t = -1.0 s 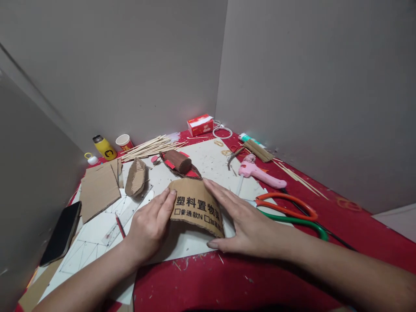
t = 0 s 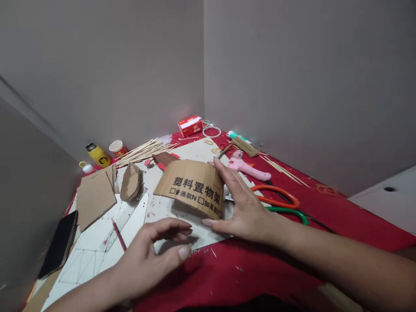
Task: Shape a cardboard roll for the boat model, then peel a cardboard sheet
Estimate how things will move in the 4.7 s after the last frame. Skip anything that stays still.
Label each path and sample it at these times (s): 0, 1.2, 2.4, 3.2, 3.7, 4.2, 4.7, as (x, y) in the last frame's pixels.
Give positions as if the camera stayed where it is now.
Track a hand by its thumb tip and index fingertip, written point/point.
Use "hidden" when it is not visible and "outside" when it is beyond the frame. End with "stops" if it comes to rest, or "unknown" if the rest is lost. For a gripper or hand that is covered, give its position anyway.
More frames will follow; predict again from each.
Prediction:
curved printed cardboard piece: (192, 186) (146, 211) (143, 213) (146, 218) (147, 222) stops
green and orange handled scissors: (273, 202) (257, 208) hidden hidden (231, 228) (229, 234) (232, 233)
left hand: (186, 246)/(191, 225) (162, 223)/(156, 213) (147, 227)/(148, 211) (150, 236)/(154, 214) (152, 239)/(155, 217) stops
right hand: (203, 218)/(215, 160) (285, 224)/(276, 214) unknown

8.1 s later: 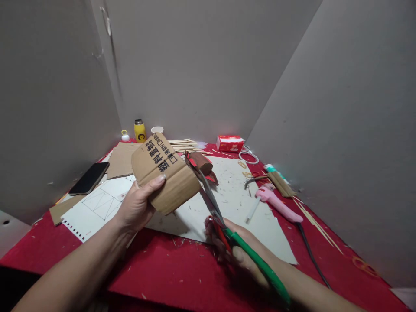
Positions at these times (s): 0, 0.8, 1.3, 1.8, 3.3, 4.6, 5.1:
curved printed cardboard piece: (165, 173) (164, 174) (165, 175) (164, 174) (171, 178) (204, 193) (198, 238)
green and orange handled scissors: (226, 231) (225, 232) (228, 236) (227, 234) (227, 225) (279, 207) (266, 214)
left hand: (166, 175)/(162, 160) (173, 185)/(167, 163) (175, 186)/(168, 163) (173, 185)/(165, 161) (177, 187)/(173, 165) (180, 192)/(176, 192) (183, 213)/(185, 209)
right hand: (234, 251)/(211, 238) (228, 251)/(220, 248) (224, 247)/(223, 253) (222, 244)/(227, 252) (221, 231)/(223, 246) (242, 209)/(246, 216) (233, 224)/(232, 208)

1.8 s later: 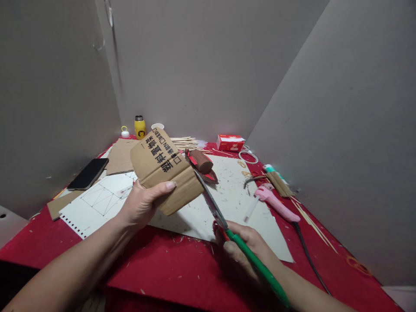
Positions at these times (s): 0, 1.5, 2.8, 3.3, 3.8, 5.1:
curved printed cardboard piece: (166, 171) (172, 175) (205, 190) (199, 235) (204, 203) (183, 198)
green and orange handled scissors: (228, 231) (227, 223) (280, 206) (267, 212) (275, 208) (233, 227)
left hand: (174, 182)/(167, 158) (178, 184)/(174, 162) (181, 189)/(177, 189) (184, 210)/(186, 206) (174, 179)/(182, 185) (178, 186)/(173, 161)
right hand: (222, 241)/(227, 249) (221, 229)/(222, 243) (244, 207)/(247, 214) (234, 222)/(233, 206) (232, 220)/(240, 213) (226, 238)/(221, 244)

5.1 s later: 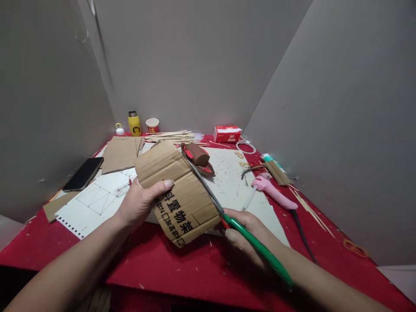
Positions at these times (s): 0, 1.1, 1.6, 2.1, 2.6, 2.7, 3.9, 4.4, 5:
curved printed cardboard piece: (177, 193) (185, 202) (184, 200) (193, 205) (208, 203) (206, 209) (153, 148) (174, 166) (171, 162)
green and orange handled scissors: (228, 219) (230, 219) (232, 210) (242, 197) (253, 187) (251, 186) (213, 224) stops
left hand: (170, 182)/(165, 157) (180, 190)/(176, 165) (177, 187)/(174, 163) (183, 189)/(187, 185) (175, 196)/(180, 170) (172, 194)/(180, 173) (157, 170)/(161, 167) (147, 182)/(150, 155) (157, 171)/(158, 154)
right hand: (220, 231)/(216, 237) (222, 227)/(211, 233) (226, 214)/(225, 227) (219, 206)/(216, 202) (234, 194)/(229, 193) (232, 198)/(226, 195) (225, 207)/(223, 196) (194, 189)/(193, 156) (189, 186)/(197, 148)

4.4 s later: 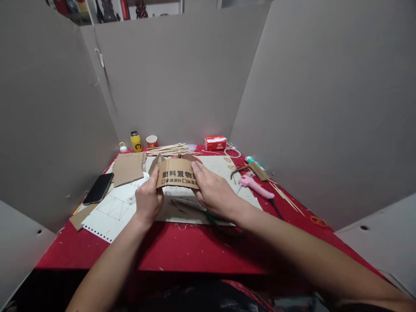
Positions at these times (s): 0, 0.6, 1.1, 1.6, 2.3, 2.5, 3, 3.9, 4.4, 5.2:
curved printed cardboard piece: (177, 173) (175, 170) (193, 164) (165, 172) (155, 167) (155, 169) (165, 171) (156, 172) (184, 187) (161, 168)
green and orange handled scissors: (213, 218) (213, 218) (213, 218) (213, 211) (224, 213) (220, 214) (217, 212) (227, 202) (214, 224) (229, 188)
left hand: (158, 188)/(158, 167) (166, 177)/(164, 165) (168, 178)/(166, 174) (164, 175)/(164, 173) (154, 172)/(154, 168) (153, 172)/(154, 168) (164, 176)/(165, 172) (155, 173)/(155, 169) (192, 188)/(192, 188) (171, 168)/(164, 164)
right hand: (194, 189)/(190, 164) (190, 184)/(192, 158) (206, 171)/(212, 164) (222, 214)/(219, 207) (219, 221)/(222, 219) (218, 223)/(210, 211) (213, 223)/(212, 223) (220, 213)/(214, 203) (211, 206)/(211, 205) (216, 191)/(216, 197)

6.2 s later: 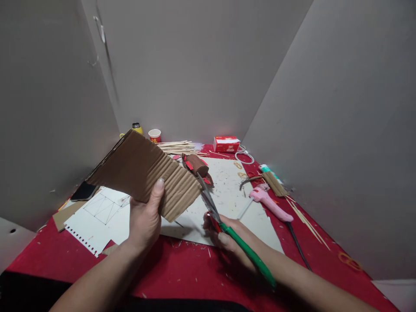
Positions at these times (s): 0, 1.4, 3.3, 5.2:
curved printed cardboard piece: (144, 174) (152, 178) (139, 173) (147, 179)
left hand: (161, 181)/(156, 172) (165, 182)/(156, 170) (153, 179)/(148, 168) (164, 183)/(165, 185)
right hand: (217, 234)/(212, 238) (211, 228)/(228, 239) (221, 229)/(218, 236) (212, 228)/(225, 240)

